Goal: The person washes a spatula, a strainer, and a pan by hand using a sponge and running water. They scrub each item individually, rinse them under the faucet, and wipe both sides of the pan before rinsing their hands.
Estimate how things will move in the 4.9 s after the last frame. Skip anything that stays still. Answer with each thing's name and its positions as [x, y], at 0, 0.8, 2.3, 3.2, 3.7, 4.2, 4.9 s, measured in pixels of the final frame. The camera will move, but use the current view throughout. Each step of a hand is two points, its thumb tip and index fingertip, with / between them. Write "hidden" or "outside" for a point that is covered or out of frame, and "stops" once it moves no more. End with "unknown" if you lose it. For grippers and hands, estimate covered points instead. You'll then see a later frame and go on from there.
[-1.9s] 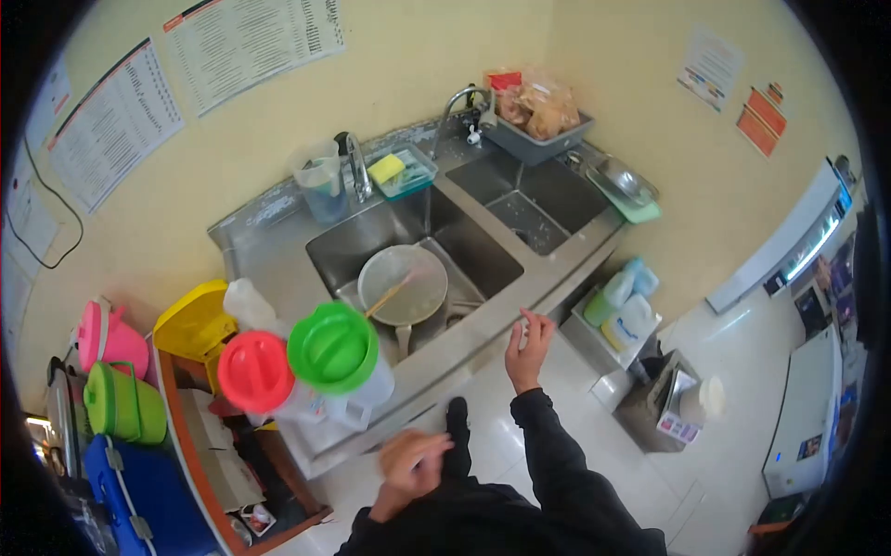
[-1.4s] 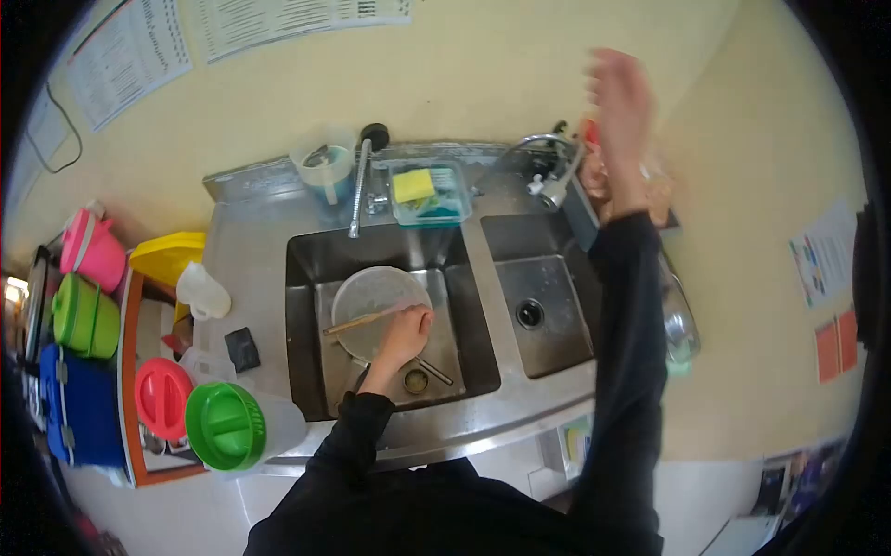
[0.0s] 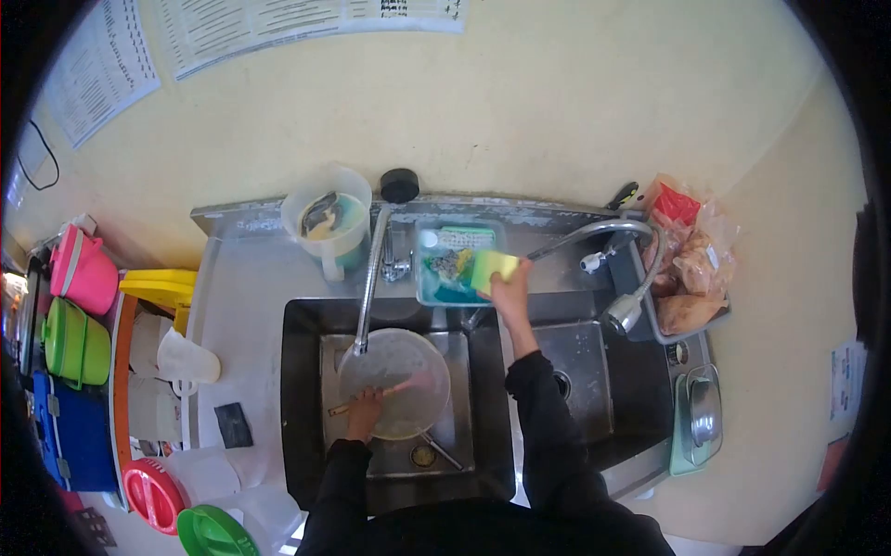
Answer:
pink spatula with wooden handle: [383, 393] [431, 404] [426, 418] [445, 389] [425, 421] [466, 436] [470, 439]
yellow sponge: [494, 271] [436, 370] [438, 429] [460, 433] [575, 324] [568, 252] [471, 440]
left hand: [376, 401]/[378, 390] [425, 449]/[430, 446] [424, 462]/[417, 452] [428, 435]/[434, 413] [426, 406]/[432, 405] [469, 424]/[473, 434] [474, 461]/[475, 439]
right hand: [495, 274]/[511, 258] [436, 375]/[447, 359] [467, 428]/[456, 412] [447, 449]/[451, 433] [575, 325]/[594, 305] [563, 262]/[570, 251] [477, 454]/[497, 428]

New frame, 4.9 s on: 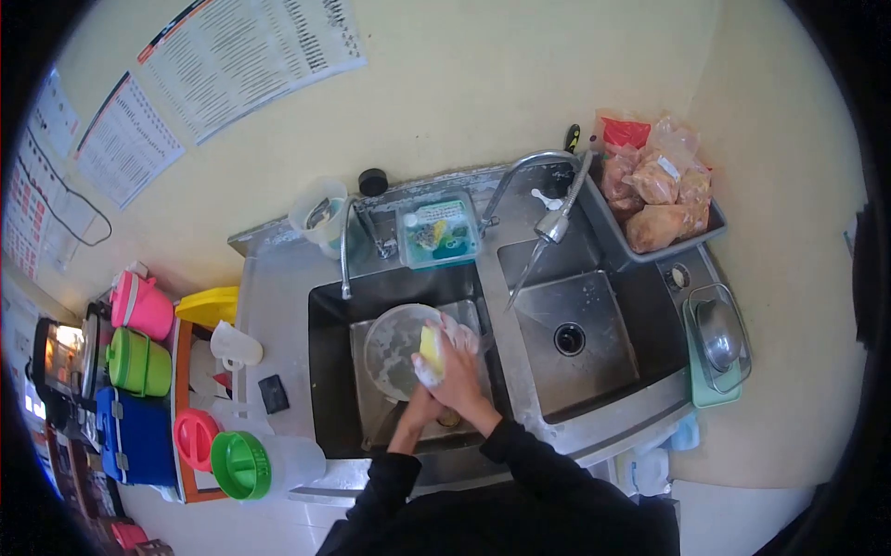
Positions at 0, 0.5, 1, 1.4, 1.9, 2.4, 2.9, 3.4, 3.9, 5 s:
pink spatula with wooden handle: [445, 361] [426, 371] [432, 366] [488, 358] [498, 355] [509, 358] [510, 339] [504, 304] [455, 265] [546, 327]
yellow sponge: [432, 350] [459, 315] [479, 334] [556, 311] [450, 241] stops
left hand: [450, 381]/[448, 360] [422, 363]/[436, 376] [444, 358]/[447, 362] [502, 326]/[507, 316] [498, 303]/[508, 304] [504, 295]/[507, 293] [508, 292]/[507, 288] [492, 272]/[498, 272] [437, 246]/[449, 247] [486, 296]/[513, 291]
right hand: [427, 353]/[435, 326] [448, 301]/[434, 299] [466, 353]/[474, 345] [556, 322]/[571, 297] [487, 262]/[484, 261] [516, 331]/[517, 312] [512, 331]/[513, 331] [510, 306]/[499, 319] [491, 290]/[488, 312] [598, 366]/[596, 349]

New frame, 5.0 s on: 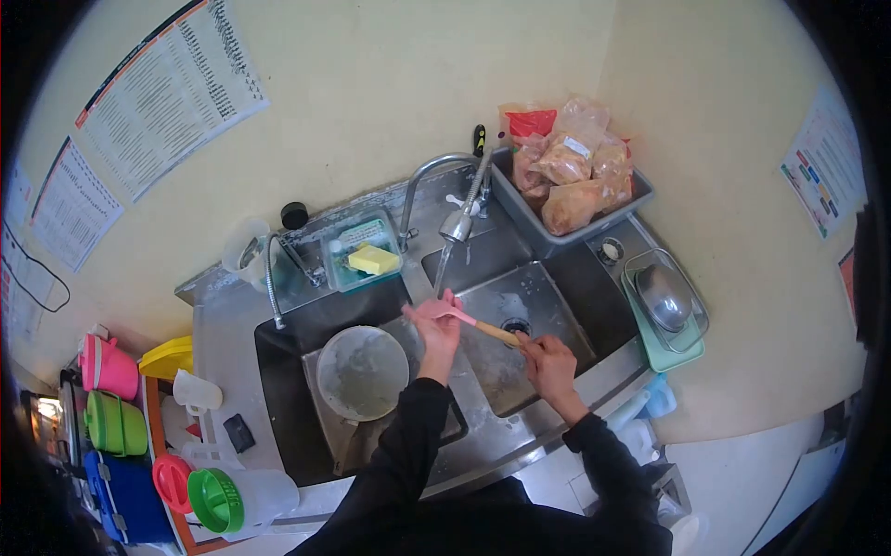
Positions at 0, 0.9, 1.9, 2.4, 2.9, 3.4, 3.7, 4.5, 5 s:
pink spatula with wooden handle: [476, 324] [670, 341] stops
flexible chrome faucet with spray head: [457, 225] [457, 225] [457, 225] [470, 232] [446, 224] [438, 233] [447, 235] [432, 235] [444, 233]
left hand: [407, 304]/[433, 295] [430, 316]/[438, 312] [390, 345]/[399, 345] [342, 410]/[351, 404] [350, 401]/[361, 398] [344, 423]/[350, 419] [324, 432]/[329, 428] [359, 410]/[359, 406] [400, 397]/[397, 391]
right hand: [528, 352]/[522, 335] [629, 371]/[639, 364] [429, 307]/[422, 301] [478, 205]/[464, 212] [484, 222]/[473, 198] [455, 227]/[433, 220] [458, 233]/[438, 229] [432, 236]/[414, 231] [403, 299]/[389, 275]

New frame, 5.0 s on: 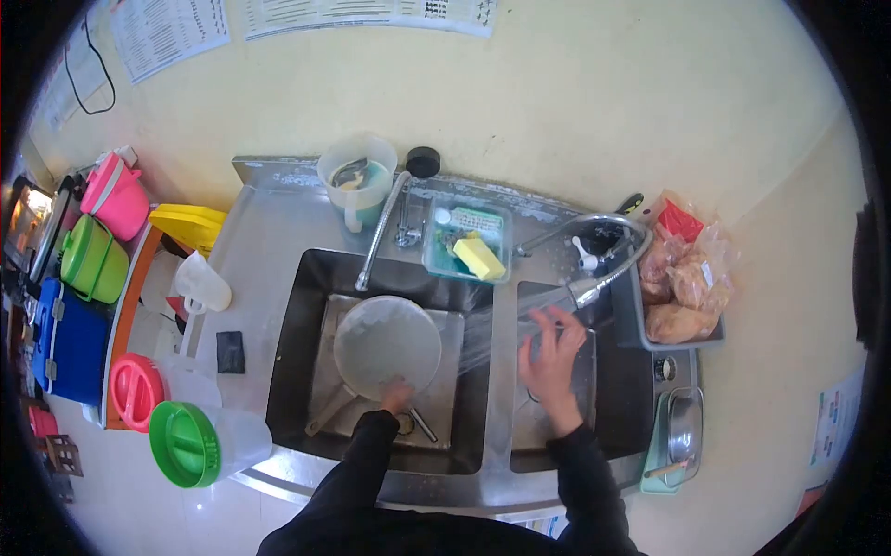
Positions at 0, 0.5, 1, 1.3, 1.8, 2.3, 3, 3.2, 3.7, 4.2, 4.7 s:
yellow sponge: [479, 257] [466, 252] [479, 246] [494, 343] [478, 386] [492, 387] [478, 318] [444, 362] [441, 330] [432, 375] [481, 378]
wire strainer with metal handle: [414, 411] [397, 408] [365, 334] [362, 327] [393, 349] [447, 366] [430, 354] [430, 350] [440, 381] [450, 349] [448, 341]
left hand: [409, 389]/[408, 380] [393, 380]/[394, 377] [369, 350]/[381, 344] [366, 343]/[361, 329] [386, 369]/[378, 346] [430, 383]/[415, 359] [417, 370]/[415, 379] [412, 361]/[417, 376] [416, 383]/[421, 397] [433, 375]/[433, 372] [432, 375]/[428, 355]
right hand: [528, 344]/[533, 315] [474, 258]/[477, 255] [489, 247]/[491, 245] [521, 346]/[511, 333] [496, 396]/[497, 370] [492, 409]/[501, 380] [479, 333]/[489, 308] [442, 382]/[433, 362] [455, 350]/[441, 333] [437, 366]/[426, 355] [485, 376]/[484, 356]

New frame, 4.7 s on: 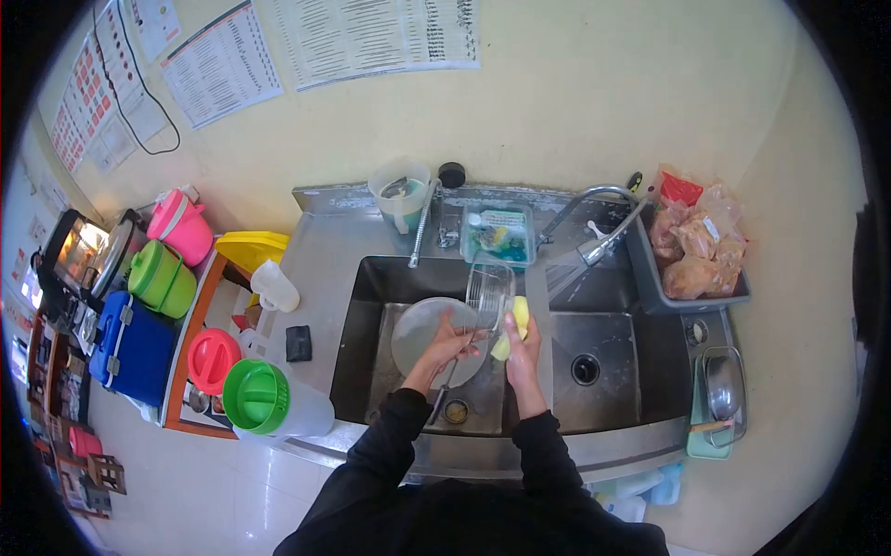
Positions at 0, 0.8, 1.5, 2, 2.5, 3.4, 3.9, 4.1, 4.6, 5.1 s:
yellow sponge: [512, 327] [461, 309] [531, 309] [504, 320] [483, 307] [481, 310] [494, 243] stops
wire strainer with metal handle: [484, 304] [491, 311] [484, 324] [495, 340] [485, 332] [485, 335] [484, 333] [482, 329] [515, 309] [502, 300]
left hand: [473, 332]/[469, 319] [453, 310]/[460, 312] [458, 322]/[455, 309] [469, 331]/[469, 319] [456, 321]/[458, 313] [466, 338]/[463, 333] [460, 343]/[460, 329] [456, 337]/[456, 313] [485, 315]/[486, 301] [473, 313]/[473, 300]
right hand: [511, 316]/[512, 306] [466, 321]/[464, 300] [513, 323]/[512, 314] [503, 327]/[512, 311] [484, 325]/[478, 314] [483, 297]/[482, 294] [513, 266]/[512, 262] [536, 289]/[532, 281] [540, 318]/[537, 313] [499, 317]/[501, 308]

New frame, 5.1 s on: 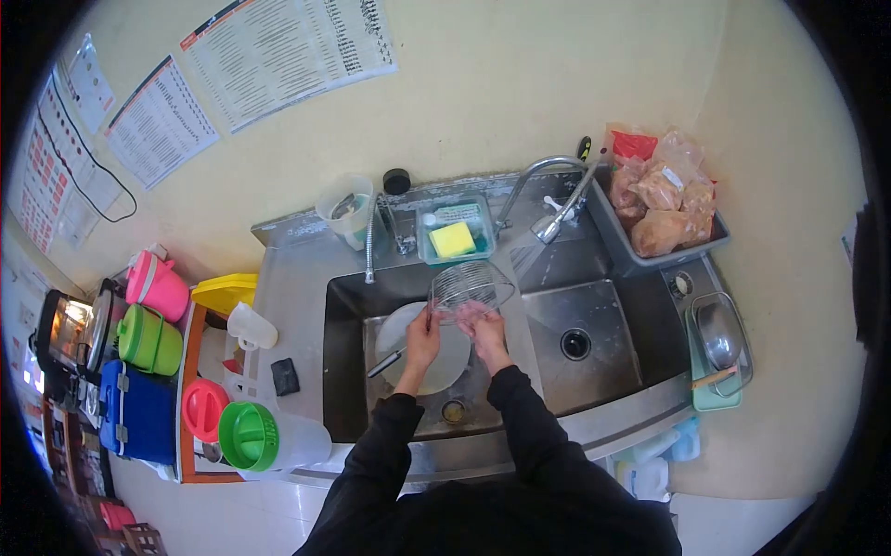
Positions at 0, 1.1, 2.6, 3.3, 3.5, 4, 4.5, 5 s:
wire strainer with metal handle: [465, 296] [418, 304] [440, 270] [618, 251] [751, 290] [727, 336] [705, 319] [705, 319]
left hand: [438, 315]/[436, 302] [397, 331]/[395, 321] [405, 251]/[418, 234] [420, 301]/[417, 283] [435, 375]/[436, 371] [393, 396]/[391, 390] [389, 434]/[381, 433] [392, 431]/[386, 436]
right hand: [467, 313]/[467, 304] [475, 294]/[468, 295] [445, 314]/[444, 317] [644, 341]/[648, 334] [737, 389]/[740, 383] [741, 393]/[748, 377] [594, 306]/[599, 294] [528, 228]/[537, 212]

